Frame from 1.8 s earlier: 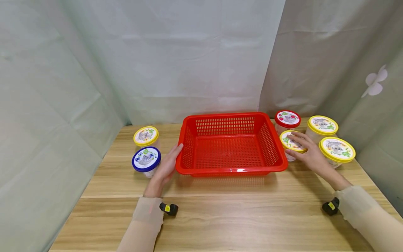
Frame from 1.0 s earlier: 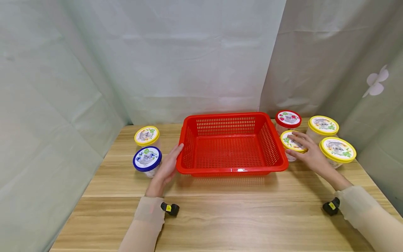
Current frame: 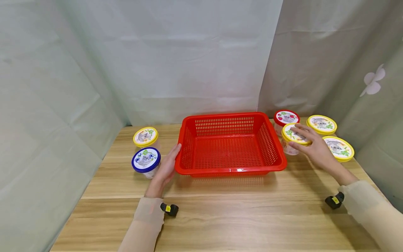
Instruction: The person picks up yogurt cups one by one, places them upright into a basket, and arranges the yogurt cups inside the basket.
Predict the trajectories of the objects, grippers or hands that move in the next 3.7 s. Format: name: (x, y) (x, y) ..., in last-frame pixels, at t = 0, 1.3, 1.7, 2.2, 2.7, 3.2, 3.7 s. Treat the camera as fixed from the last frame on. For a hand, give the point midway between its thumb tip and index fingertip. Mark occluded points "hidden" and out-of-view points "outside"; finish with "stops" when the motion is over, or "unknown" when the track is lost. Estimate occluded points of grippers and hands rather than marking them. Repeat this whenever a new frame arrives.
yellow-lidded pink yogurt cup: (295, 139) (296, 124) (294, 119) (288, 115) (274, 112) (264, 110) (260, 108)
right hand: (284, 136) (286, 121) (284, 116) (277, 112) (263, 109) (254, 107) (250, 104)

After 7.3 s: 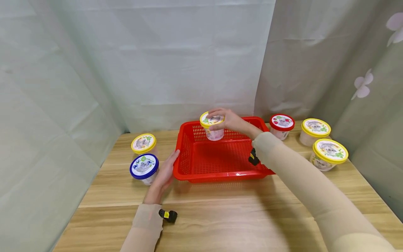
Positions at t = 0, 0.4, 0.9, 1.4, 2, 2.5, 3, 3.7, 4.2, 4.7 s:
yellow-lidded pink yogurt cup: (213, 126) (213, 128) (209, 133) (206, 138) (204, 141) (204, 142) (201, 143) stops
right hand: (201, 123) (200, 126) (196, 132) (192, 137) (193, 138) (194, 142) (190, 142) (189, 141) (191, 135) (196, 130)

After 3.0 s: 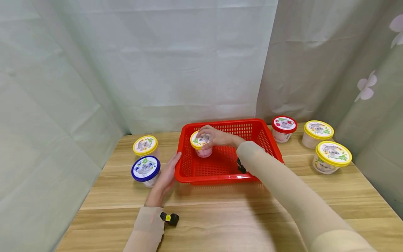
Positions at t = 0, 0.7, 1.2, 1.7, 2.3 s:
right hand: (192, 143) (190, 142) (193, 136) (198, 131) (205, 126)

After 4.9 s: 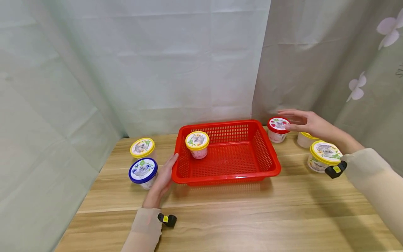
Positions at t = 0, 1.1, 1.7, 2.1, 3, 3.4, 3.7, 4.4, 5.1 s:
right hand: (276, 121) (307, 131) (315, 139) (317, 143) (321, 151) stops

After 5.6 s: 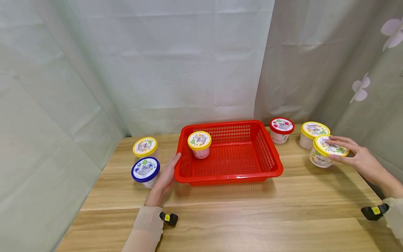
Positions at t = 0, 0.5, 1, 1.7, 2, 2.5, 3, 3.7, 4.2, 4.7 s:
yellow-lidded white yogurt cup: (327, 152) (324, 146) (321, 142) (314, 136) (310, 133) (303, 130) (298, 127) (289, 125) (282, 122) (274, 120)
right hand: (323, 148) (320, 143) (316, 139) (309, 134) (303, 131) (298, 128) (291, 126) (283, 124) (276, 122) (268, 120)

